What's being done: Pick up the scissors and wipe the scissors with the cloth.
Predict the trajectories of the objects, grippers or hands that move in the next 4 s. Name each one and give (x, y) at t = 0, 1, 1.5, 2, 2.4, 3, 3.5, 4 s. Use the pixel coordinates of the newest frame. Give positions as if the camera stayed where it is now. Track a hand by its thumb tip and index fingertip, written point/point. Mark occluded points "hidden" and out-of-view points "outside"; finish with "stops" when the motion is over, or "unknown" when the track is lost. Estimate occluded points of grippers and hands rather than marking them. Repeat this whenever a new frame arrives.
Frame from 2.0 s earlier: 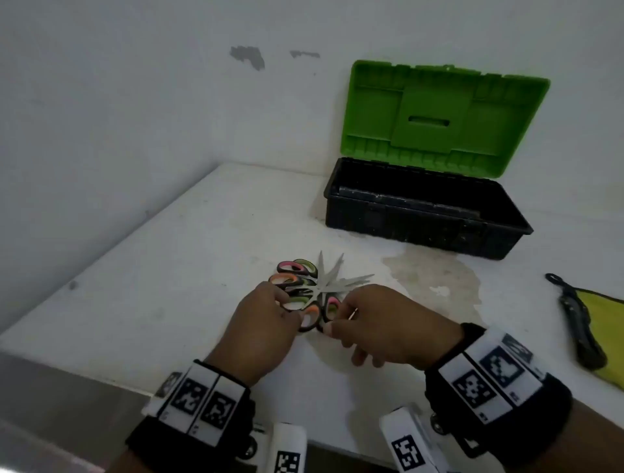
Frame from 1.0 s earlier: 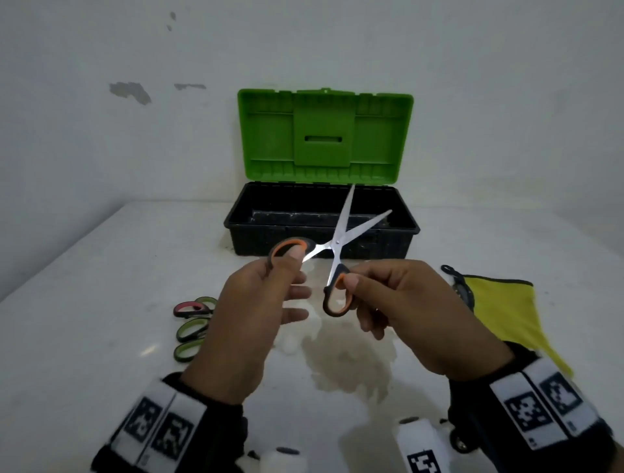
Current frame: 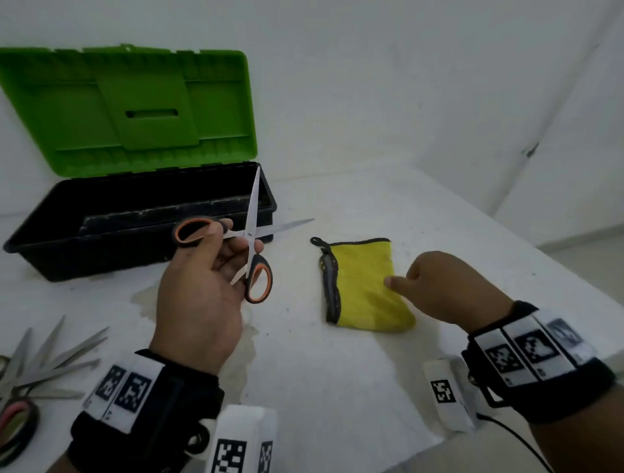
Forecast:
orange and black handled scissors: (250, 235) (169, 189) (147, 173) (142, 168) (143, 172) stops
yellow cloth with black trim: (363, 285) (269, 253) (216, 251) (208, 246) (206, 263) (206, 260) (225, 233) (222, 228)
left hand: (217, 225)/(233, 222) (117, 189)/(143, 178) (94, 170)/(118, 159) (89, 163)/(111, 154) (94, 168)/(116, 159) (90, 169)/(112, 161) stops
right hand: (385, 276)/(425, 294) (249, 175)/(244, 170) (178, 174)/(173, 158) (161, 163)/(161, 161) (158, 164)/(159, 165) (166, 164)/(167, 166) (200, 152)/(201, 157) (189, 145)/(185, 145)

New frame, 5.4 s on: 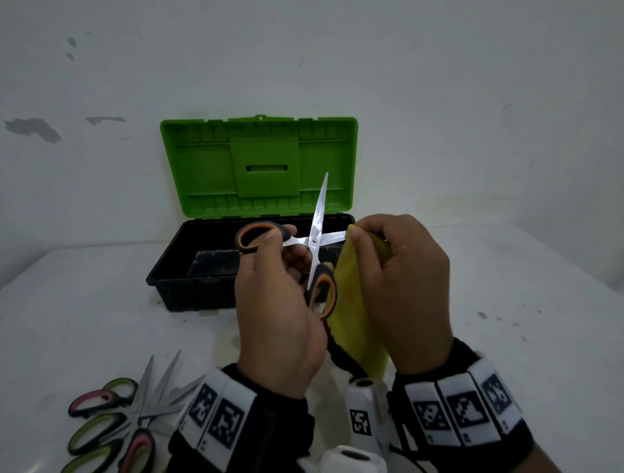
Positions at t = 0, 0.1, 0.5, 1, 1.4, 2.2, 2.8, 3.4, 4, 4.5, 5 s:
orange and black handled scissors: (314, 242) (324, 239) (346, 238) (345, 248) (302, 257) (242, 268) (214, 267) (167, 266) (182, 295) (191, 275) (198, 281)
yellow cloth with black trim: (353, 307) (362, 315) (405, 303) (382, 318) (340, 350) (295, 346) (287, 339) (293, 318) (247, 359) (248, 332) (258, 341)
left hand: (278, 231)/(296, 226) (288, 227)/(308, 223) (312, 227)/(330, 223) (311, 238)/(326, 234) (269, 245)/(286, 243) (205, 257)/(221, 254) (177, 255)/(191, 254) (130, 249)/(145, 249) (156, 254)/(180, 266) (165, 240)/(184, 251) (172, 245)/(190, 260)
right hand: (361, 230)/(357, 232) (363, 230)/(360, 232) (413, 222)/(408, 227) (373, 240)/(372, 238) (325, 260)/(320, 261) (293, 262)/(286, 252) (284, 253)/(278, 244) (290, 230)/(281, 226) (203, 276)/(199, 270) (214, 257)/(211, 252) (228, 257)/(222, 254)

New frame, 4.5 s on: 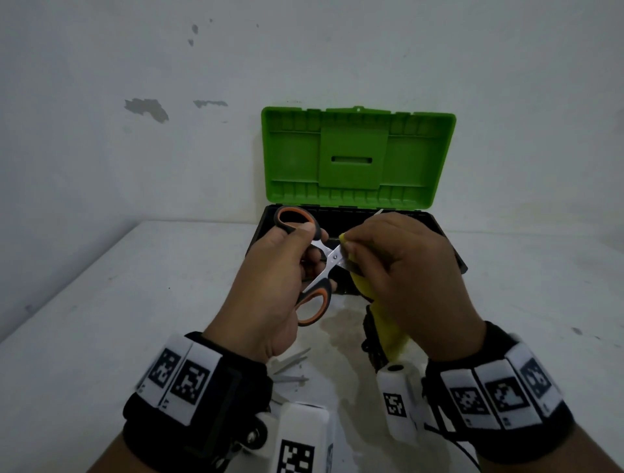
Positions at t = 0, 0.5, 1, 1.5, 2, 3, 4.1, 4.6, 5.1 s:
orange and black handled scissors: (333, 257) (342, 264) (353, 283) (363, 304) (376, 303) (376, 305) (383, 313) (383, 309) (381, 303)
yellow cloth with black trim: (384, 317) (395, 327) (416, 338) (446, 385) (439, 351) (431, 386) (431, 374) (444, 359) (435, 364)
left hand: (311, 221)/(330, 234) (317, 228)/(338, 243) (326, 240)/(351, 256) (334, 256)/(360, 273) (349, 260)/(373, 278) (360, 259)/(378, 279) (360, 272)/(379, 289) (361, 268)/(379, 286) (357, 262)/(373, 280)
right hand: (352, 243)/(346, 237) (367, 244)/(360, 241) (395, 244)/(388, 241) (401, 277)/(393, 275) (428, 255)/(419, 250) (395, 280)/(387, 276) (412, 303)/(406, 297) (432, 279)/(426, 273) (414, 286)/(406, 280)

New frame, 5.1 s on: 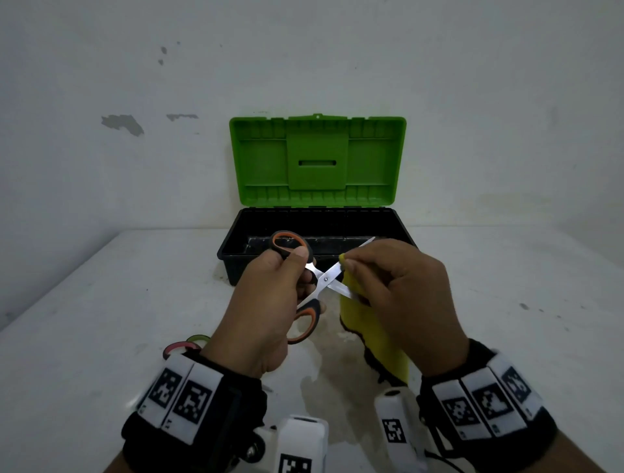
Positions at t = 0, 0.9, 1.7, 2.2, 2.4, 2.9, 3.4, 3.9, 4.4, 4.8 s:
orange and black handled scissors: (325, 279) (322, 286) (319, 273) (325, 275) (325, 278) (324, 267) (351, 275) (337, 248) (332, 254) (331, 254)
yellow cloth with black trim: (371, 327) (367, 337) (389, 365) (386, 357) (389, 366) (393, 331) (378, 352) (376, 357) (374, 370) (427, 321)
left hand: (302, 243)/(318, 259) (308, 249)/(322, 258) (303, 238)/(317, 250) (304, 240)/(319, 250) (304, 243)/(319, 254) (322, 243)/(323, 250) (342, 280)/(335, 281) (295, 249)/(319, 264) (297, 250)/(320, 251) (298, 250)/(318, 254)
right hand: (352, 261)/(345, 257) (339, 281)/(333, 280) (334, 276)/(331, 280) (340, 280)/(335, 279) (339, 283)/(335, 285) (384, 262)/(378, 272) (354, 273)/(345, 295) (369, 279)/(358, 299) (359, 295)/(346, 309) (402, 262)/(393, 254)

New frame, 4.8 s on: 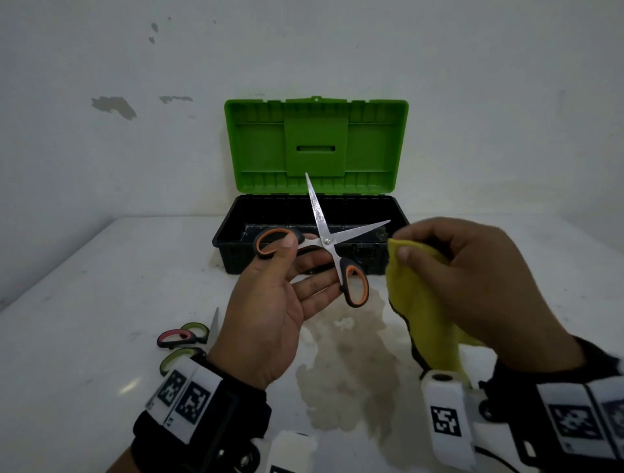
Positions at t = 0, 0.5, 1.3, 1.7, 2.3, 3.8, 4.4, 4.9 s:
orange and black handled scissors: (327, 241) (335, 245) (337, 248) (343, 246) (342, 247) (342, 259) (341, 262) (347, 262)
yellow cloth with black trim: (425, 310) (374, 333) (388, 320) (390, 321) (386, 331) (393, 339) (435, 309) (399, 326)
left hand: (292, 237)/(313, 240) (300, 243)/(322, 246) (303, 249)/(324, 247) (311, 247)/(331, 246) (310, 248)/(329, 248) (309, 248)/(331, 251) (313, 254)/(334, 258) (317, 258)/(337, 258)
right hand: (400, 249)/(391, 241) (354, 245)/(349, 238) (388, 236)/(379, 230) (387, 239)/(379, 233) (376, 244)/(368, 239) (363, 262)/(355, 258) (414, 244)/(408, 236) (382, 252)/(373, 247)

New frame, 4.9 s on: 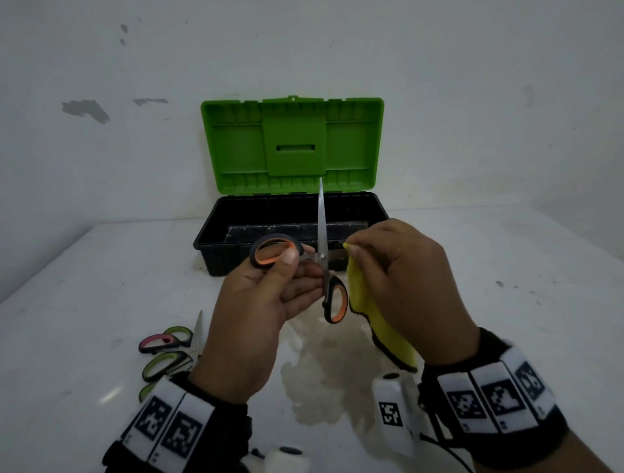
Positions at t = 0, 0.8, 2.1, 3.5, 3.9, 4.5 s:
orange and black handled scissors: (322, 257) (312, 256) (323, 284) (314, 275) (318, 281) (317, 287)
yellow cloth with black trim: (375, 317) (375, 323) (382, 340) (368, 347) (372, 349) (367, 350)
left hand: (291, 255)/(312, 254) (275, 240)/(299, 248) (300, 242)/(314, 266) (307, 232)/(318, 258) (298, 237)/(312, 264) (305, 242)/(318, 270)
right hand: (356, 246)/(348, 242) (359, 249)/(353, 245) (341, 275)/(337, 276) (328, 273)/(323, 274) (339, 273)/(331, 273) (332, 278)/(327, 276)

